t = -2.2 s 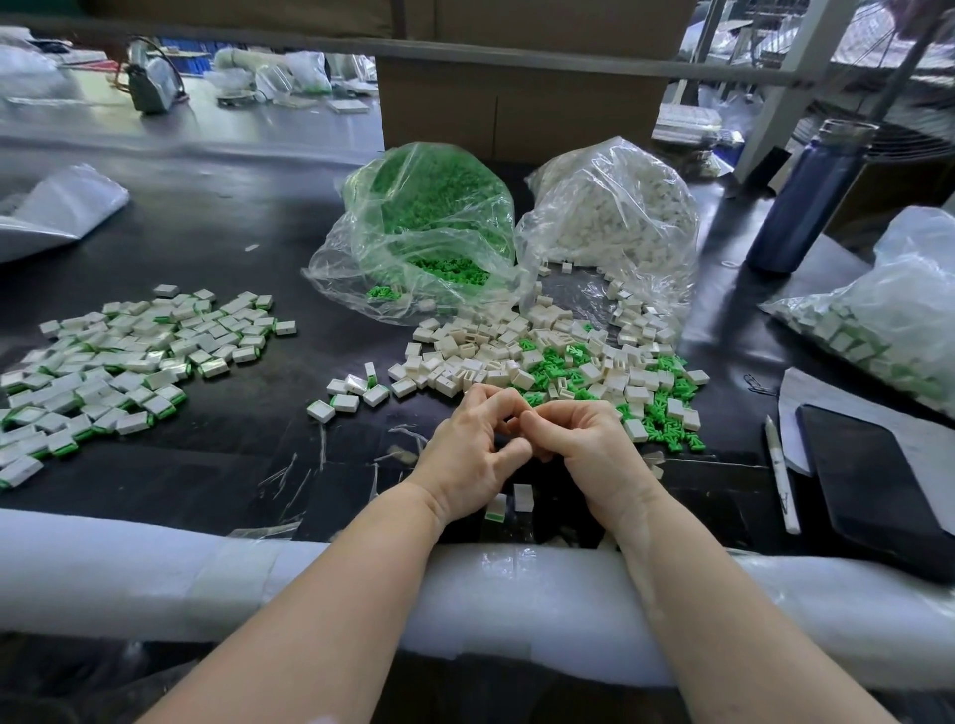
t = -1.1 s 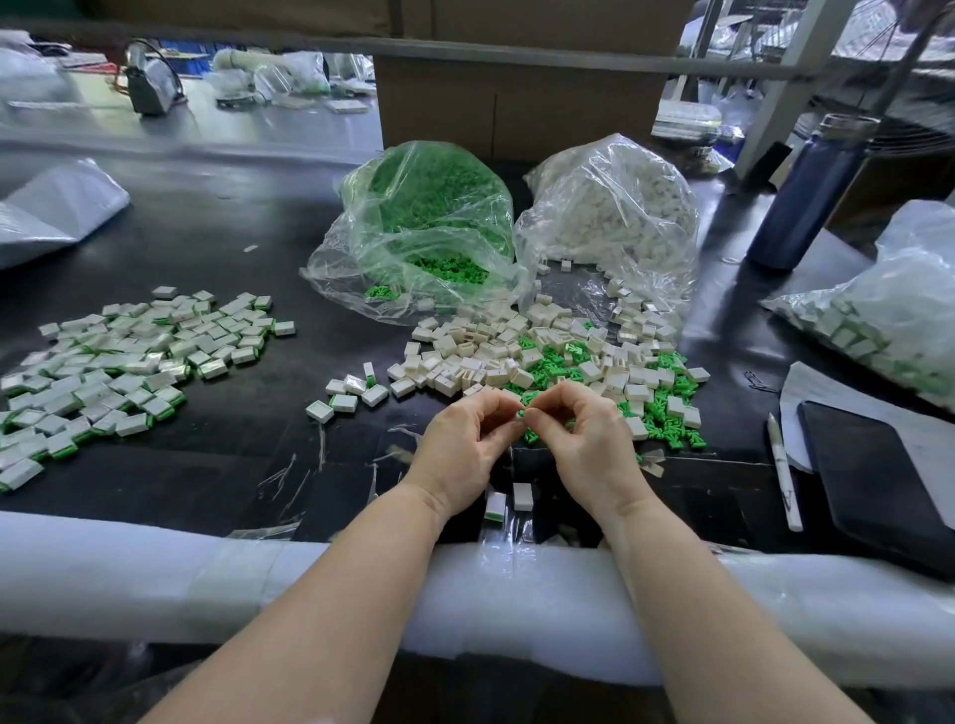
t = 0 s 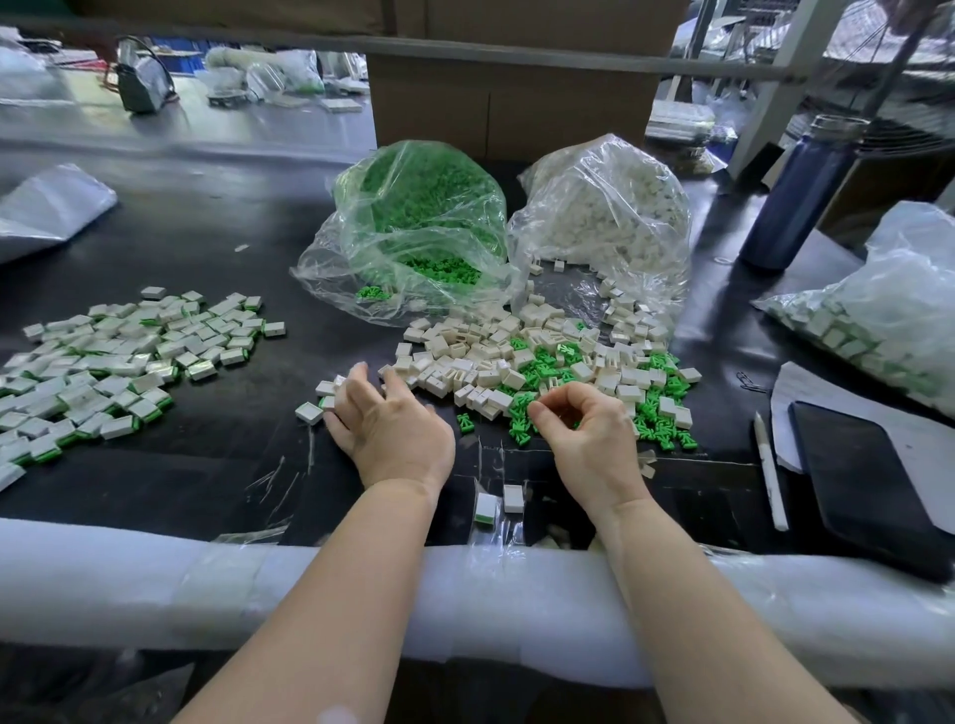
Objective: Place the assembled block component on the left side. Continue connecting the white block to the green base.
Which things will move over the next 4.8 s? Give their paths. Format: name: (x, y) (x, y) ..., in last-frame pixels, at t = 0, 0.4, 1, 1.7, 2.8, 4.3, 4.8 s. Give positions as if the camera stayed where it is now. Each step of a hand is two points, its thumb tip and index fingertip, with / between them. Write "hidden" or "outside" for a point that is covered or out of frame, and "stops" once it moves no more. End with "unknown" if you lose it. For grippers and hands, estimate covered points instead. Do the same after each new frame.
white block: hidden hidden (454, 405) (485, 403) (503, 423) (513, 447) (504, 419)
green base: (466, 422) (466, 422) (469, 434) (516, 404) (516, 415) (520, 432) (521, 413)
left hand: (418, 399)/(389, 370) (419, 394)/(416, 391) (454, 400)/(453, 394) (492, 404)/(493, 397) (507, 420)/(513, 411) (512, 440)/(524, 437) (512, 420)/(513, 415)
right hand: (527, 401)/(531, 412) (509, 421)/(511, 417) (472, 438)/(472, 427) (523, 401)/(509, 400) (514, 412)/(518, 412) (513, 446)/(519, 430) (519, 409)/(520, 410)

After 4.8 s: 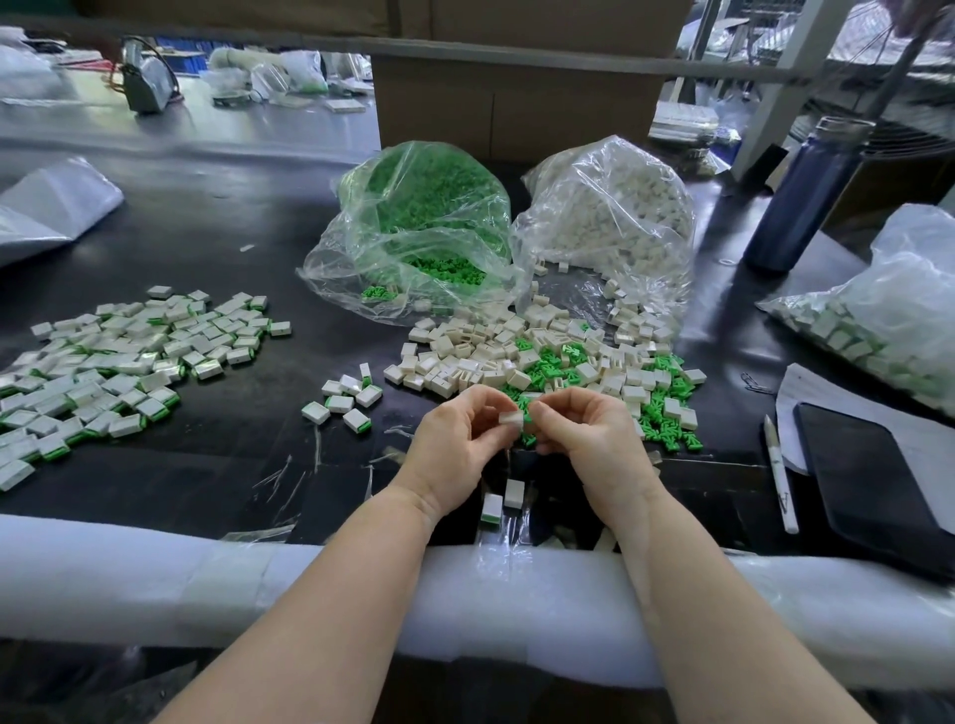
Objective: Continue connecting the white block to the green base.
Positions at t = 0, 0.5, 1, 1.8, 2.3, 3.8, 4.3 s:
left hand: (518, 421)/(519, 415) (517, 420)/(519, 433) (519, 417)/(527, 429) (524, 420)/(531, 410) (522, 437)/(539, 426) (526, 442)/(539, 433) (528, 442)/(540, 433)
right hand: (525, 409)/(526, 410) (522, 416)/(520, 427) (521, 412)/(521, 421) (513, 397)/(494, 412) (509, 413)/(501, 424) (509, 417)/(510, 434) (511, 417)/(513, 433)

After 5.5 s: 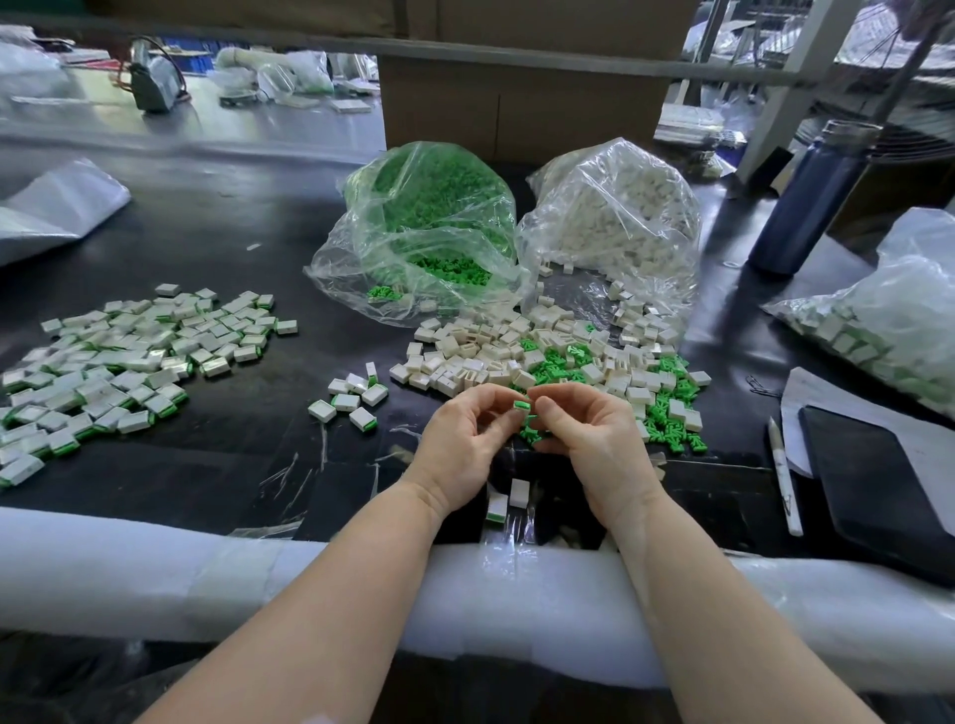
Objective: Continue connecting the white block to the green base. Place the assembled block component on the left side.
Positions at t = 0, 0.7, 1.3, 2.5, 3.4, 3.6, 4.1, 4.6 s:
white block: (521, 408) (513, 421) (515, 417) (526, 413) (490, 395) (422, 382) (402, 395) (381, 408)
green base: (522, 405) (517, 412) (517, 411) (520, 410) hidden hidden hidden (385, 418)
left hand: (523, 412)/(532, 406) (515, 416)/(516, 408) (504, 401)/(506, 406) (528, 421)/(529, 401) (495, 397)/(496, 386) (421, 379)/(427, 366) (433, 401)/(415, 371) (511, 420)/(503, 415)
right hand: (533, 403)/(525, 395) (516, 421)/(518, 419) (520, 411)/(518, 413) (534, 407)/(522, 410) (527, 405)/(526, 403) (546, 397)/(545, 396) (546, 409)/(546, 410) (518, 422)/(536, 424)

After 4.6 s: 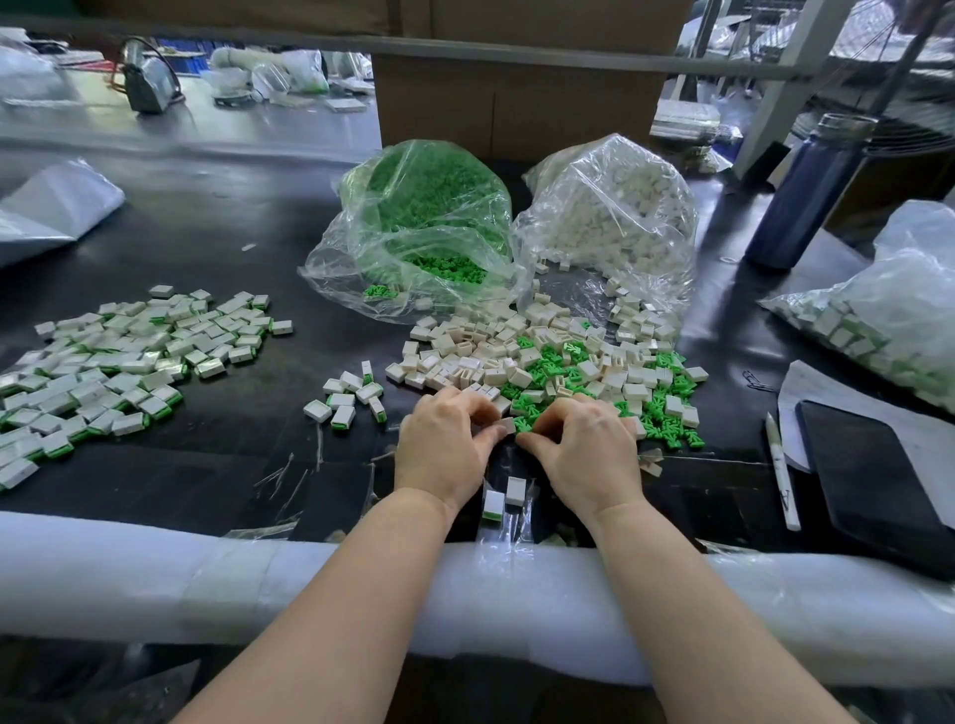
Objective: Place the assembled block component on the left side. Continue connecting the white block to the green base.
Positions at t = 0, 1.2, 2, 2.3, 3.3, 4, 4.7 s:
white block: (506, 425) (500, 405) (512, 417) (512, 424) (507, 422) (515, 422) (515, 424)
green base: (522, 425) (527, 404) (518, 408) (519, 415) (529, 397) (522, 419) (529, 416)
left hand: (508, 418)/(499, 413) (504, 407)/(510, 396) (509, 414)/(515, 405) (508, 419)/(524, 413) (505, 413)/(518, 410) (513, 418)/(522, 416) (524, 433)/(519, 412)
right hand: (515, 420)/(532, 421) (528, 403)/(528, 399) (521, 411)/(518, 412) (519, 423)/(522, 416) (542, 409)/(524, 394) (519, 414)/(521, 423) (529, 416)/(527, 410)

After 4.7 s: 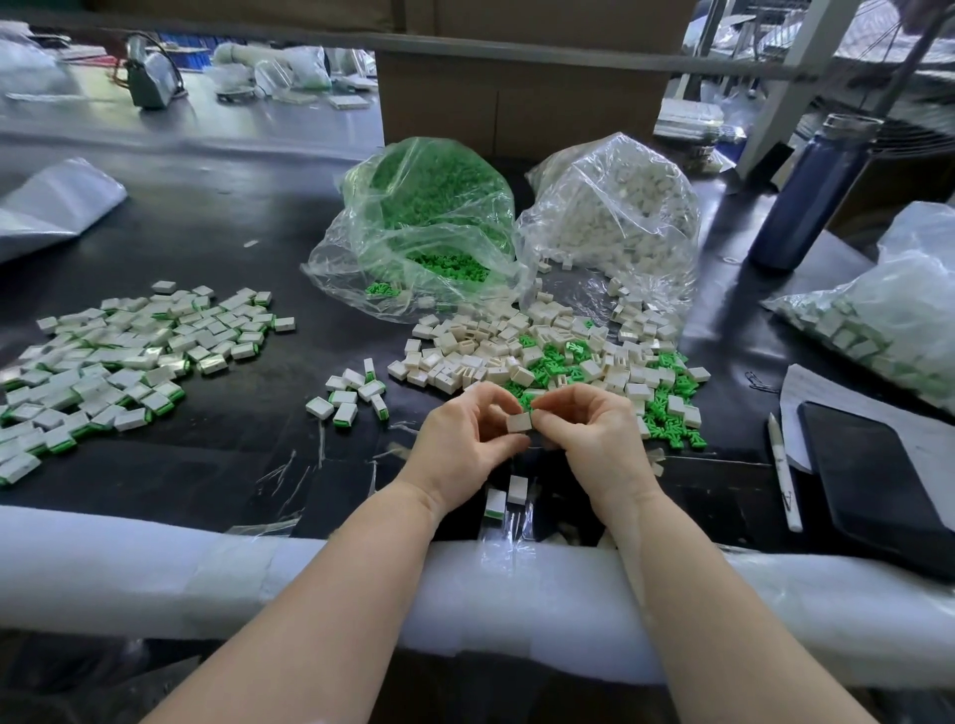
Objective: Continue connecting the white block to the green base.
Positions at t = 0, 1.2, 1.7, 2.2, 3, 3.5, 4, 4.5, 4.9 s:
left hand: (527, 432)/(522, 411) (523, 416)/(527, 409) (531, 415)/(534, 408) (525, 429)/(540, 417) (535, 433)/(542, 427) (533, 437)/(543, 429) (533, 436)/(540, 429) (526, 408)/(525, 405) (527, 418)/(529, 412)
right hand: (532, 415)/(529, 408) (518, 413)/(524, 414) (513, 400)/(489, 406) (512, 407)/(499, 414) (515, 418)/(503, 422) (513, 418)/(504, 423) (515, 417)/(506, 426) (529, 393)/(524, 387) (527, 404)/(527, 408)

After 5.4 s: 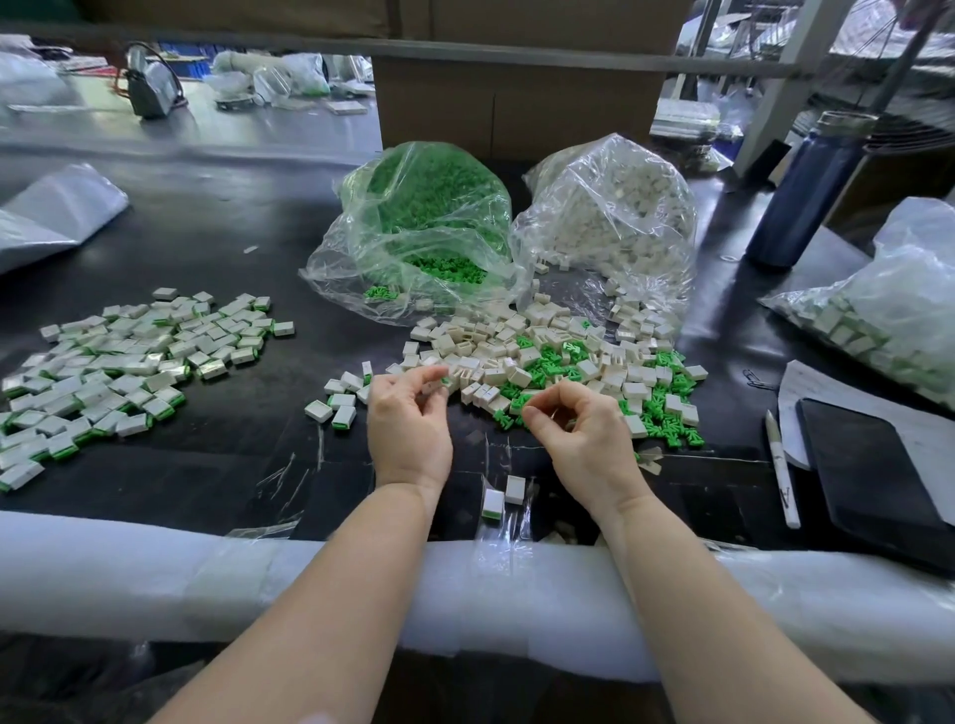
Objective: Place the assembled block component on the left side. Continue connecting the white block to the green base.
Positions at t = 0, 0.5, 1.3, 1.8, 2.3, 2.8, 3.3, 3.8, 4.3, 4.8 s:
white block: (446, 382) (422, 388) (383, 398) stops
green base: (445, 379) (423, 390) (389, 406) stops
white block: (515, 490) (515, 490) (519, 479) (494, 407) (505, 420) (503, 421) (505, 422) (503, 420) (503, 419) (512, 414)
green base: hidden hidden (531, 411) (508, 420) (511, 414) stops
left hand: (435, 381)/(443, 361) (415, 399)/(396, 385) (548, 484)/(536, 470) (508, 418)/(502, 390) (516, 419)/(516, 404) (518, 424)/(510, 409) (513, 428)/(509, 415) (514, 424)/(505, 412) (512, 423)/(503, 414) (498, 399)/(500, 405)
right hand: (522, 408)/(525, 413) (516, 417)/(517, 419) (529, 406)/(531, 412) (513, 423)/(510, 410) (500, 426)/(505, 409) (513, 422)/(507, 406) (512, 422)/(505, 408) (509, 419)/(502, 403) (508, 421)/(500, 403) (518, 409)/(500, 401)

